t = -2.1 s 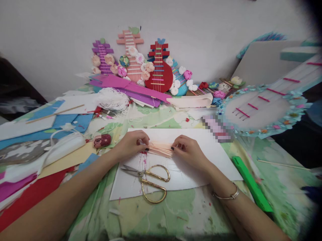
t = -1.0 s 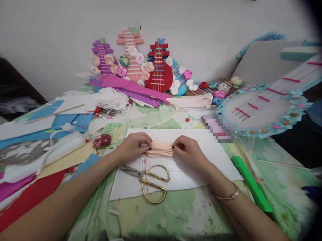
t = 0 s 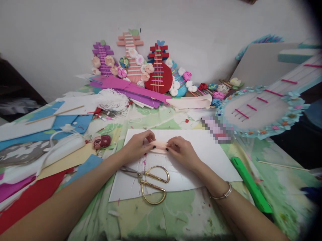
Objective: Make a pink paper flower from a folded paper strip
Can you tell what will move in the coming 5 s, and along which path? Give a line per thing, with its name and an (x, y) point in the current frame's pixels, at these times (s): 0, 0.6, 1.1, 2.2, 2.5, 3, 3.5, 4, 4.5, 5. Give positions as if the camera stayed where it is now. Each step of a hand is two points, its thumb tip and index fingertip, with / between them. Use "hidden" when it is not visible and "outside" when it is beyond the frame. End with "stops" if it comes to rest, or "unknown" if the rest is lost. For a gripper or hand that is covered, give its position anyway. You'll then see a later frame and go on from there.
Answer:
left hand: (154, 145)/(155, 142) (155, 149)/(161, 141) (156, 147)/(156, 148) (155, 146)/(153, 147) (155, 146)/(154, 146) (157, 147)/(162, 148) (152, 148)/(156, 147) (154, 146)/(154, 147) (155, 145)/(156, 138) (151, 138)/(155, 133)
right hand: (169, 149)/(168, 149) (172, 147)/(169, 148) (168, 148)/(166, 146) (169, 147)/(163, 144) (169, 146)/(163, 145) (166, 147)/(161, 142) (170, 146)/(163, 145) (163, 146)/(161, 149) (161, 146)/(162, 148) (156, 146)/(156, 149)

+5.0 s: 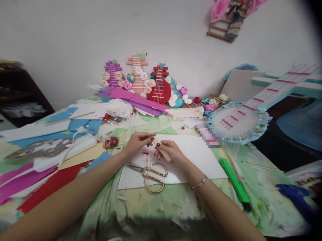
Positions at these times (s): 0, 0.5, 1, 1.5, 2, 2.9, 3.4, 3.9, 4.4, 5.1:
pleated pale pink paper strip: (161, 149) (160, 147) (160, 143) (159, 140) (158, 140) (158, 140) (157, 144) (161, 140) (161, 139) (164, 136)
short white string: hidden hidden hidden hidden hidden hidden hidden hidden (134, 126) (162, 140)
left hand: (153, 139)/(156, 135) (154, 139)/(155, 136) (154, 138)/(156, 135) (152, 138)/(151, 136) (152, 138)/(151, 136) (156, 144)/(157, 135) (159, 146)/(159, 145) (131, 124)/(136, 125) (132, 124)/(135, 125) (164, 141)/(162, 139)
right hand: (158, 144)/(157, 149) (158, 150)/(156, 151) (161, 143)/(160, 151) (164, 142)/(162, 136) (164, 142)/(162, 137) (164, 143)/(162, 137) (161, 146)/(160, 147) (167, 143)/(166, 143) (166, 142)/(166, 143) (167, 138)/(170, 140)

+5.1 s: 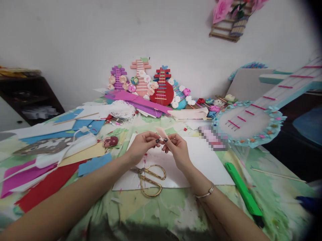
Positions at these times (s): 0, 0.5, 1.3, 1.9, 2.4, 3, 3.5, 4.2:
pleated pale pink paper strip: (163, 136) (160, 141) (160, 144) (159, 139) stops
short white string: (160, 140) (162, 142) (160, 143) (159, 143) (161, 146) (160, 145) (158, 142) (158, 147)
left hand: (162, 141)/(161, 139) (159, 143)/(160, 143) (159, 143)/(156, 141) (158, 142)/(159, 142) (161, 146)/(163, 145) (160, 146)/(160, 146) (155, 148)/(156, 146) (155, 150)/(156, 149)
right hand: (166, 138)/(169, 140) (164, 144)/(163, 145) (162, 145)/(158, 144) (165, 142)/(162, 140) (164, 143)/(162, 140) stops

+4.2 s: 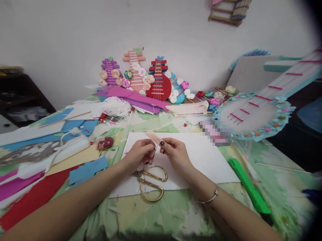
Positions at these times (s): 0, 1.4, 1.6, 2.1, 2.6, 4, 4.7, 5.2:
pleated pale pink paper strip: (157, 141) (150, 154) (147, 163) (155, 144) (161, 138) (151, 153) (157, 143) (160, 141)
short white string: (156, 147) (155, 155) (152, 157) (156, 150) (161, 144) (155, 156) (157, 150) (159, 145)
left hand: (154, 151)/(155, 149) (152, 151)/(149, 152) (153, 153)/(150, 153) (157, 152)/(160, 155) (158, 149)/(159, 150) (155, 149)/(153, 150) (155, 148)/(158, 148) (157, 146)/(156, 149)
right hand: (161, 143)/(160, 142) (156, 156)/(157, 158) (153, 163)/(155, 165) (160, 146)/(160, 149) (166, 140)/(165, 142) (158, 154)/(158, 156) (161, 146)/(161, 149) (163, 144)/(163, 145)

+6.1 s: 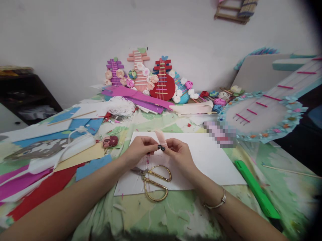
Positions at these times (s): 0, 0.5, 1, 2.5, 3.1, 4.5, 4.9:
pleated pale pink paper strip: (162, 141) (163, 145) (165, 150) (159, 158) stops
left hand: (161, 147)/(159, 149) (163, 148)/(160, 151) (162, 147)/(160, 150) (164, 150)/(162, 148) (162, 148)/(160, 139) (162, 152)/(165, 150) (164, 151)/(163, 147)

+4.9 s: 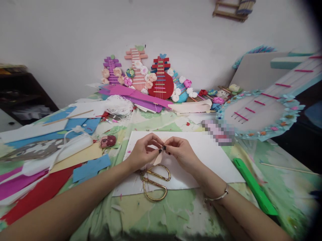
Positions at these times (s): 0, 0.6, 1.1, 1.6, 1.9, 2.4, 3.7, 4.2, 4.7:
short white string: hidden hidden (162, 143) (162, 143) (162, 145) hidden (161, 150) stops
left hand: (162, 150)/(162, 146) (162, 151)/(162, 147) (163, 145)/(164, 143) (161, 143)/(160, 144) (160, 142)/(160, 144) (162, 150)/(161, 152) (159, 148)/(156, 148) (161, 148)/(158, 149) (161, 147)/(158, 150)
right hand: (165, 149)/(165, 147) (167, 149)/(166, 151) (168, 144)/(164, 147) (170, 144)/(165, 146) (170, 145)/(166, 146) (170, 149)/(166, 149) (170, 152)/(167, 153) (167, 151)/(167, 151) (164, 149)/(167, 150)

